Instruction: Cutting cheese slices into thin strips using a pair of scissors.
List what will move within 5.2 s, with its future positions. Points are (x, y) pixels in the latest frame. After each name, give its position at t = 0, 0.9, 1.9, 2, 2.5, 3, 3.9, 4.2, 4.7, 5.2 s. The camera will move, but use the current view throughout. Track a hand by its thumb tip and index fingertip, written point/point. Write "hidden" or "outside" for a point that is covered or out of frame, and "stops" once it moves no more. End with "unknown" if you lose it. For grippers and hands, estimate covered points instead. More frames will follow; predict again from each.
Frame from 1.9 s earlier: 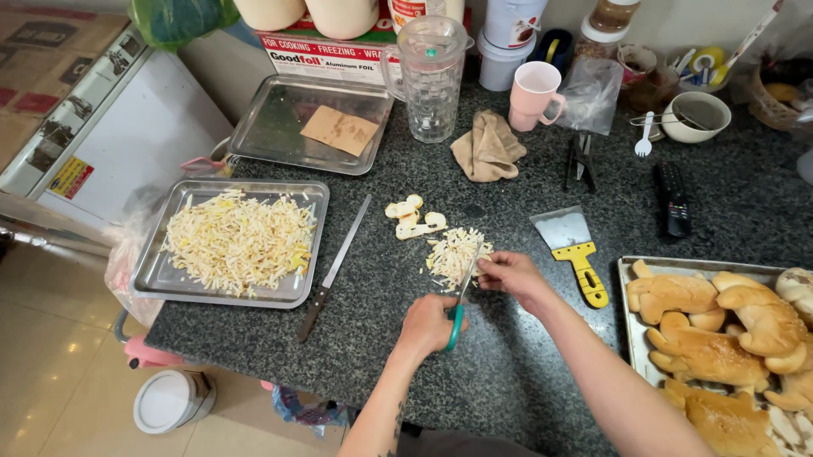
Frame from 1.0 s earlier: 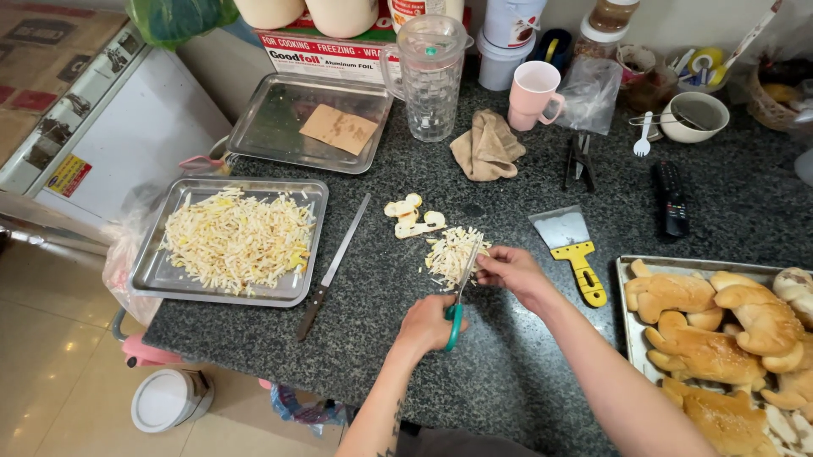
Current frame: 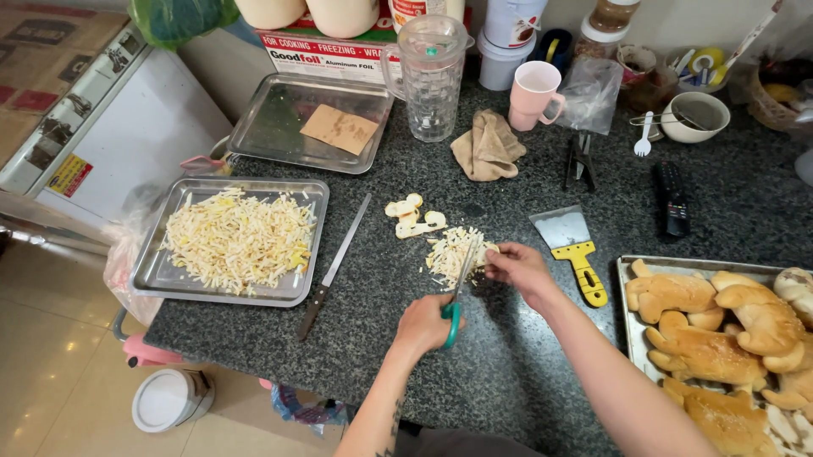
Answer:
small cheese slice: (488, 251) (482, 256) (481, 265) (479, 262) (482, 256) (481, 257) (481, 261) (476, 264) (483, 249) (479, 253)
right hand: (489, 252)/(493, 251) (481, 255)/(482, 257) (481, 264)/(482, 266) (483, 261)/(484, 262) (483, 256)/(485, 256) (480, 257)/(481, 256) (480, 261)/(481, 263) (473, 267)/(475, 267) (486, 252)/(483, 251) (482, 257)/(477, 256)

